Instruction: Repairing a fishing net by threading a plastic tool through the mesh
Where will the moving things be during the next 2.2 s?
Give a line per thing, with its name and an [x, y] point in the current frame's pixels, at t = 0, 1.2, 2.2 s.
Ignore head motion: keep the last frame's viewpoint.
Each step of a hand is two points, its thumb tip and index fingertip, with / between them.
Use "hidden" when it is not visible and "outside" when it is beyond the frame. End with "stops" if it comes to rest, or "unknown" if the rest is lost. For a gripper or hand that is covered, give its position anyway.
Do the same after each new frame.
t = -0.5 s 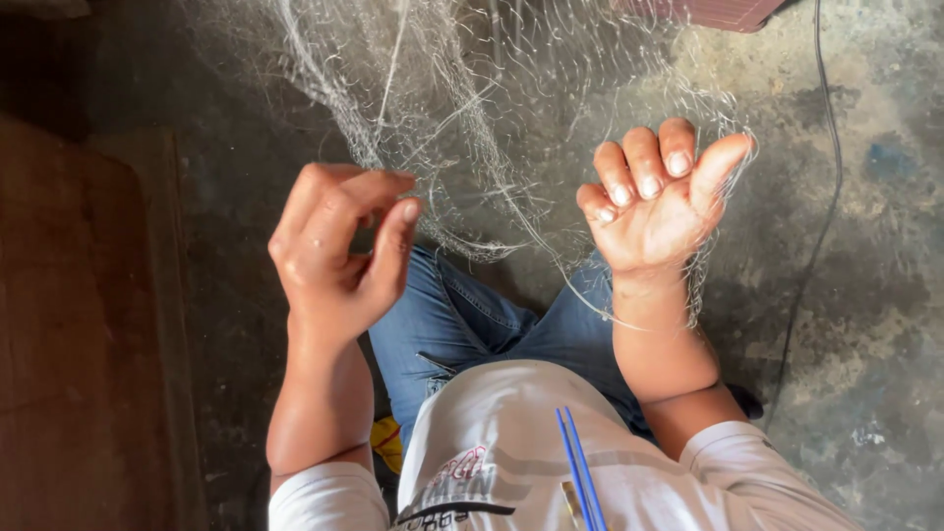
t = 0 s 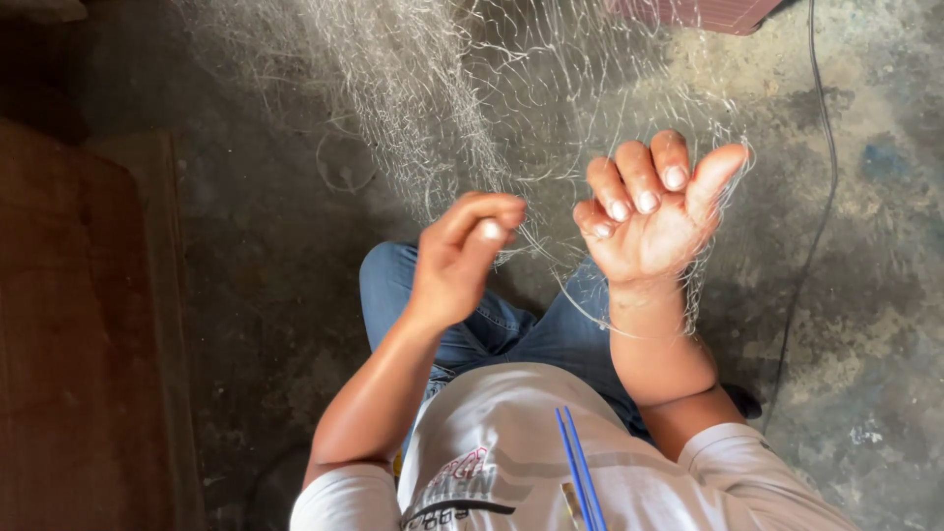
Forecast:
left hand: [497, 222]/[519, 207] [510, 235]/[511, 236] [519, 199]/[529, 124]
right hand: [740, 150]/[675, 189] [766, 168]/[572, 142] [756, 165]/[618, 214]

